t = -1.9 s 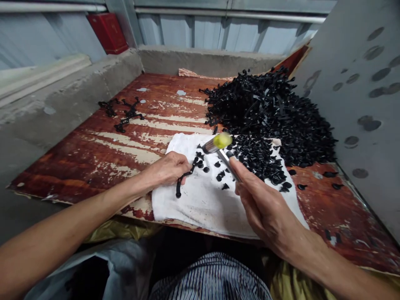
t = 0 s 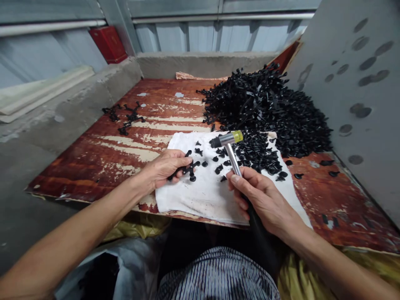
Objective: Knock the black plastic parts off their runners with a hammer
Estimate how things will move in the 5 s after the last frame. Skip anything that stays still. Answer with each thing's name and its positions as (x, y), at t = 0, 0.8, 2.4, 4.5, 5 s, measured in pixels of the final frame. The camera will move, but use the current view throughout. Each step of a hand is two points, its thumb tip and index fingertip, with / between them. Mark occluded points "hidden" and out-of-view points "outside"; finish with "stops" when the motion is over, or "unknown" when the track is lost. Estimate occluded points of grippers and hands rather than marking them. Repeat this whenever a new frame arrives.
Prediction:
hammer with yellow and black tips: (238, 176) (250, 185) hidden hidden (255, 192)
black branched plastic runner: (185, 167) (193, 164) (194, 165) (202, 183) (202, 180)
left hand: (194, 161)/(188, 164) (200, 156)/(196, 158) (198, 158)/(195, 162) (208, 177)/(205, 186) (206, 174)/(205, 183)
right hand: (228, 174)/(231, 186) (242, 185)/(240, 190) unknown

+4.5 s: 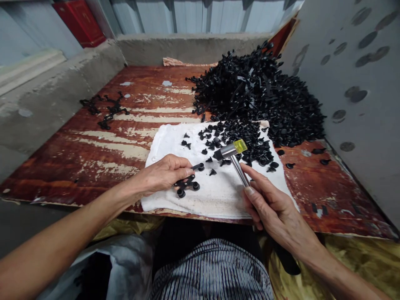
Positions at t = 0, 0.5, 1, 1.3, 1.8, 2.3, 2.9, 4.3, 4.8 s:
hammer with yellow and black tips: hidden (243, 186) (233, 179) (227, 175) (232, 172) (228, 182) (262, 193) stops
black branched plastic runner: (188, 179) (188, 176) (188, 177) (188, 176) (203, 181) (193, 177) (205, 180) (214, 177) (215, 178)
left hand: (194, 172)/(191, 182) (193, 169)/(191, 179) (191, 171)/(190, 181) (191, 171)/(187, 181) (198, 164)/(192, 173) (197, 167)/(189, 179) (211, 177)/(196, 182) (221, 173)/(208, 179) (221, 174)/(208, 182)

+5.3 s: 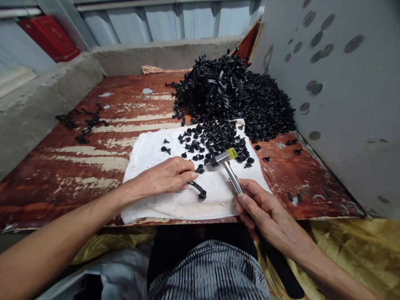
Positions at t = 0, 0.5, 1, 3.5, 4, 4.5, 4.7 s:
hammer with yellow and black tips: (239, 193) (229, 181) hidden hidden (214, 175) (211, 176) (215, 174)
black branched plastic runner: hidden hidden hidden (167, 111) (187, 179) (168, 180) (167, 169)
left hand: (199, 177)/(185, 184) (199, 177)/(184, 184) (200, 177)/(186, 184) (173, 115)/(171, 110) (183, 181)/(184, 176) (180, 176)/(171, 178) (177, 167)/(167, 170)
right hand: (237, 192)/(228, 186) (241, 195)/(219, 164) unknown

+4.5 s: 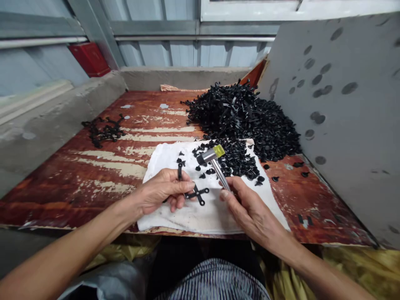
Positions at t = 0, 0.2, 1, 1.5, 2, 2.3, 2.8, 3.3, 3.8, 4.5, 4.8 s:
hammer with yellow and black tips: (227, 190) (230, 189) (241, 207) (247, 206) (247, 205) (246, 204) (256, 205) (251, 204) (248, 202) (237, 189) (237, 195)
black branched plastic runner: (189, 191) (187, 180) (185, 178) (194, 182) (195, 182) (195, 183) (196, 183) (195, 184) (192, 182) (185, 178) (185, 179)
left hand: (202, 188)/(190, 189) (197, 179)/(186, 180) (190, 174)/(185, 177) (199, 178)/(193, 179) (198, 178)/(195, 180) (198, 177)/(195, 180) (200, 178)/(196, 179) (199, 178)/(195, 180) (189, 179)/(184, 162) (190, 183)/(183, 186) (191, 185)/(185, 185)
right hand: (222, 191)/(220, 194) (231, 196)/(222, 190) (243, 211)/(232, 197) (244, 208)/(236, 196) (245, 208)/(236, 196) (246, 208)/(236, 194) (252, 213)/(240, 178) (252, 213)/(239, 179) (249, 204)/(240, 184) (239, 195)/(226, 174) (238, 200)/(224, 177)

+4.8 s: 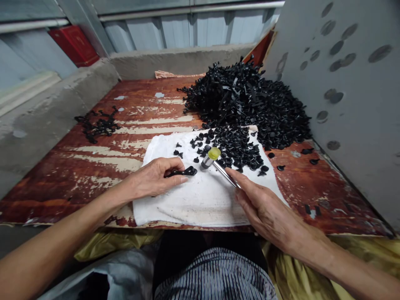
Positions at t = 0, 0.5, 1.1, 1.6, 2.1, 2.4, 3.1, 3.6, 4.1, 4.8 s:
hammer with yellow and black tips: (238, 187) (240, 186) (240, 187) (236, 184) (237, 184) (228, 175) (215, 169) (211, 167) (241, 179) (240, 179)
black branched plastic runner: (181, 172) (166, 176) (181, 182) (185, 181) (188, 184) (200, 198) (198, 196) (199, 196) (195, 185) (195, 183)
left hand: (188, 178)/(181, 178) (187, 163)/(182, 168) (197, 170)/(188, 159) (196, 167)/(191, 159) (206, 174)/(202, 163) (213, 182)/(207, 169) (214, 182)/(202, 184) (208, 184)/(203, 191) (204, 170)/(199, 180) (207, 169)/(199, 179)
right hand: (239, 193)/(224, 169) (242, 189)/(230, 171) (240, 188)/(229, 172) (236, 185)/(224, 169) (235, 185)/(225, 170) (215, 173)/(214, 163) (207, 166)/(208, 160) (205, 169)/(205, 159) (234, 174)/(236, 170) (232, 175)/(236, 172)

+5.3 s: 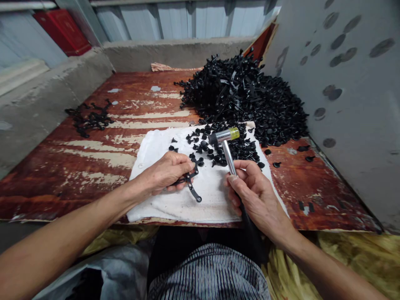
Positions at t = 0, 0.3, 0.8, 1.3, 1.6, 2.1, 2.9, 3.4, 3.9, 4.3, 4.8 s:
hammer with yellow and black tips: (234, 175) (244, 180) (240, 177) (241, 176) (244, 175) (236, 177) (235, 176) (236, 176) (238, 162) (254, 174) (255, 173)
black branched plastic runner: (188, 178) (185, 177) (184, 176) (182, 174) (183, 170) (180, 170) (180, 173) (178, 172) (175, 169) (174, 163) (172, 164)
left hand: (193, 165)/(193, 175) (196, 166)/(189, 173) (194, 166)/(187, 173) (192, 166)/(185, 173) (193, 164)/(185, 172) (187, 163)/(187, 171) (190, 166)/(185, 175) (190, 166)/(178, 171) (191, 166)/(177, 169) (190, 161)/(175, 166) (183, 160)/(169, 170)
right hand: (228, 173)/(229, 170) (241, 183)/(229, 153) (242, 185)/(225, 152) (243, 186)/(227, 153) (249, 186)/(229, 157) (240, 187)/(224, 157) (242, 184)/(223, 161) (243, 186)/(221, 156) (238, 166)/(221, 139) (254, 170)/(245, 154) (258, 170)/(247, 154)

